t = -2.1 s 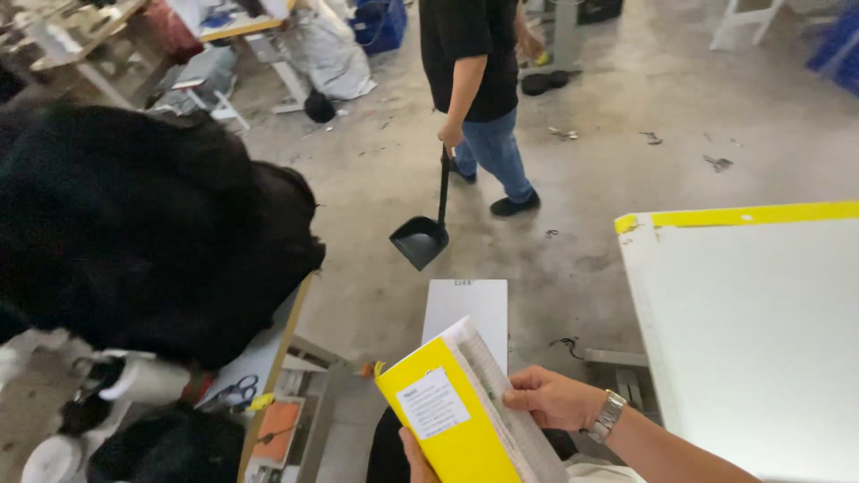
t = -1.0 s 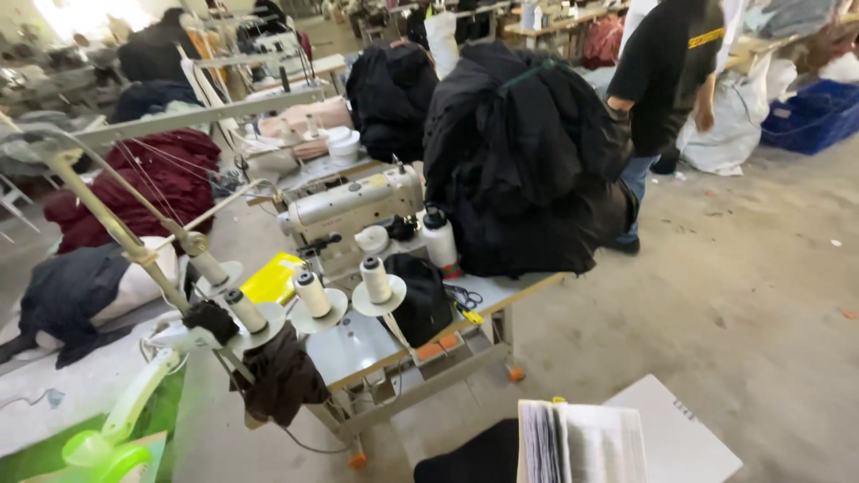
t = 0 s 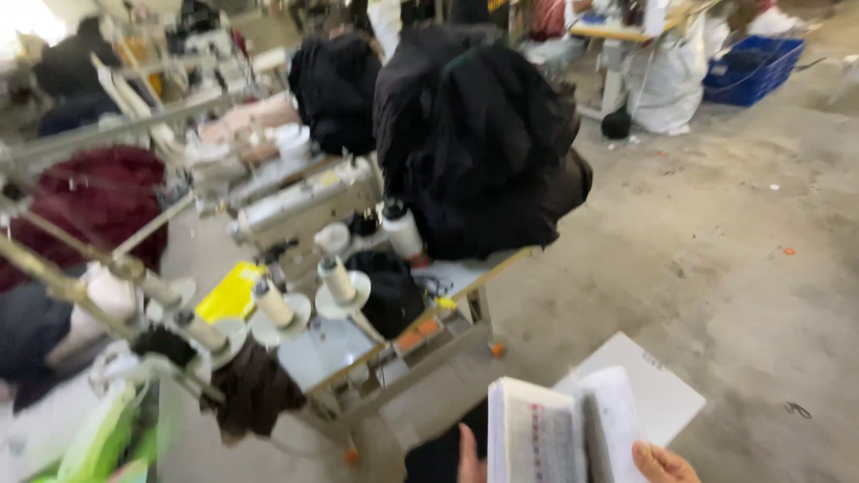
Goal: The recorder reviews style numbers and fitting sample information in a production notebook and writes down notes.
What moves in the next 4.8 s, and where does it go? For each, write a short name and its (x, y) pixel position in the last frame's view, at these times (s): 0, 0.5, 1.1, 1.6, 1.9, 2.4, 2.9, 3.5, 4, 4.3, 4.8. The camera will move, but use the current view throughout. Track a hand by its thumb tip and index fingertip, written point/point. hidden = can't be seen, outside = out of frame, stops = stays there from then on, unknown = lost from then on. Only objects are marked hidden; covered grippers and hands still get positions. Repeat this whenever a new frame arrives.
yellow-covered lined notebook: (570, 432) (579, 462) (667, 477) outside outside outside outside outside outside outside outside
left hand: (452, 433)/(524, 434) (510, 466)/(505, 439) (612, 461)/(604, 428) (659, 456)/(651, 418) (678, 464)/(647, 398) (776, 454)/outside outside outside outside outside outside
right hand: (642, 454)/(630, 454) (650, 431)/(634, 439) (749, 471)/(733, 482) outside outside outside outside outside outside outside outside

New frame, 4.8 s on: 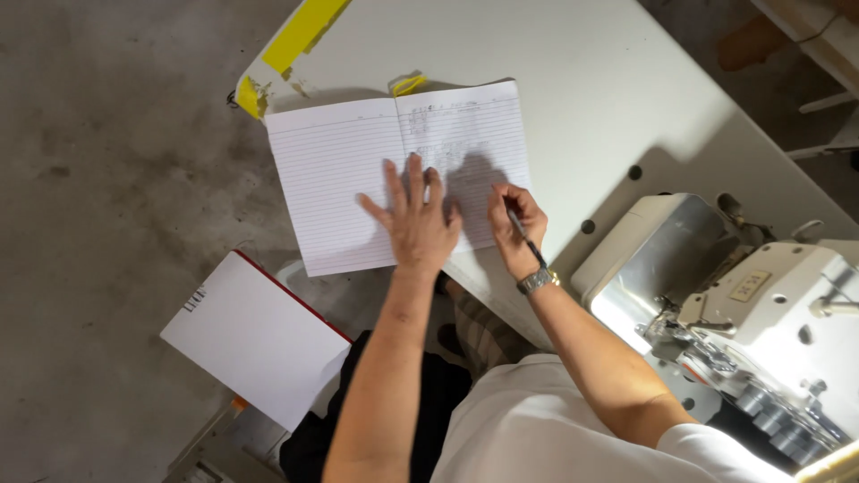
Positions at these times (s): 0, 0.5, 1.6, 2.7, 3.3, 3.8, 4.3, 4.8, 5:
yellow-covered lined notebook: (405, 177) (393, 168) (386, 169) (389, 164) (388, 164) (394, 167) stops
black pen: (523, 233) (507, 204) (467, 187) (480, 186) (482, 182) (469, 270) stops
left hand: (458, 210)/(435, 176) (467, 198)/(442, 165) (454, 201)/(434, 162) (458, 193)/(434, 160) (449, 203)/(390, 165) (450, 219)/(392, 165) (441, 238)/(394, 168) stops
right hand: (495, 192)/(496, 190) (481, 175)/(489, 176) (463, 164)/(472, 163) (471, 156)/(475, 154) (498, 144)/(498, 130) (462, 239)/(452, 219) stops

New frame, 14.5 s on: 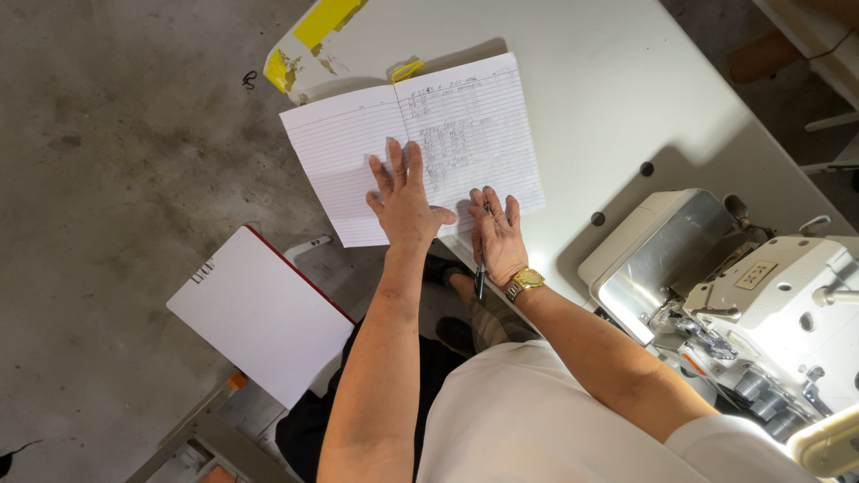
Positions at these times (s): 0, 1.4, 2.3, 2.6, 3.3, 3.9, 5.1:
yellow-covered lined notebook: (415, 150) (415, 150) (417, 155) (421, 154) (470, 116) (472, 113) (497, 99)
black pen: (481, 254) (481, 253) (480, 252) (480, 252) (481, 252) (498, 255) (509, 249)
left hand: (454, 219)/(412, 148) (454, 220)/(412, 147) (407, 229)/(414, 231) (406, 215)/(375, 222) (423, 164)/(395, 177) (426, 182)/(403, 171) (520, 86)/(537, 39)
right hand: (477, 222)/(471, 205) (476, 222)/(470, 205) (479, 220)/(474, 201) (479, 220)/(475, 199) (482, 228)/(479, 198) (494, 233)/(485, 207) (533, 228)/(550, 212)

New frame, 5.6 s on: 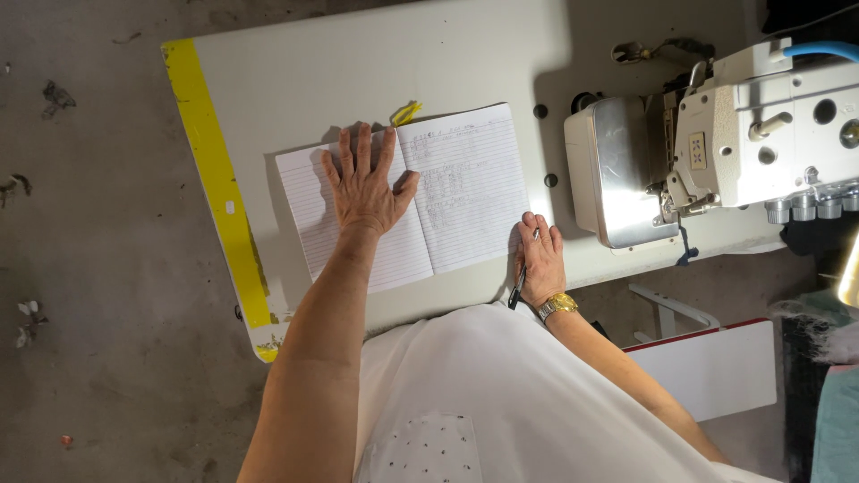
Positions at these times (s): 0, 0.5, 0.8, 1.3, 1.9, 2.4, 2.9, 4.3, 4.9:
black pen: (522, 271) (521, 273) (521, 272) (520, 271) (521, 272) (521, 272) (534, 283) (495, 270) (493, 277)
right hand: (520, 244)/(519, 220) (521, 244)/(519, 219) (520, 245)/(520, 218) (520, 245)/(520, 219) (521, 245)/(521, 219) (521, 246)/(520, 219) (524, 243)/(528, 213) (489, 241)/(483, 211) (488, 243)/(481, 214)

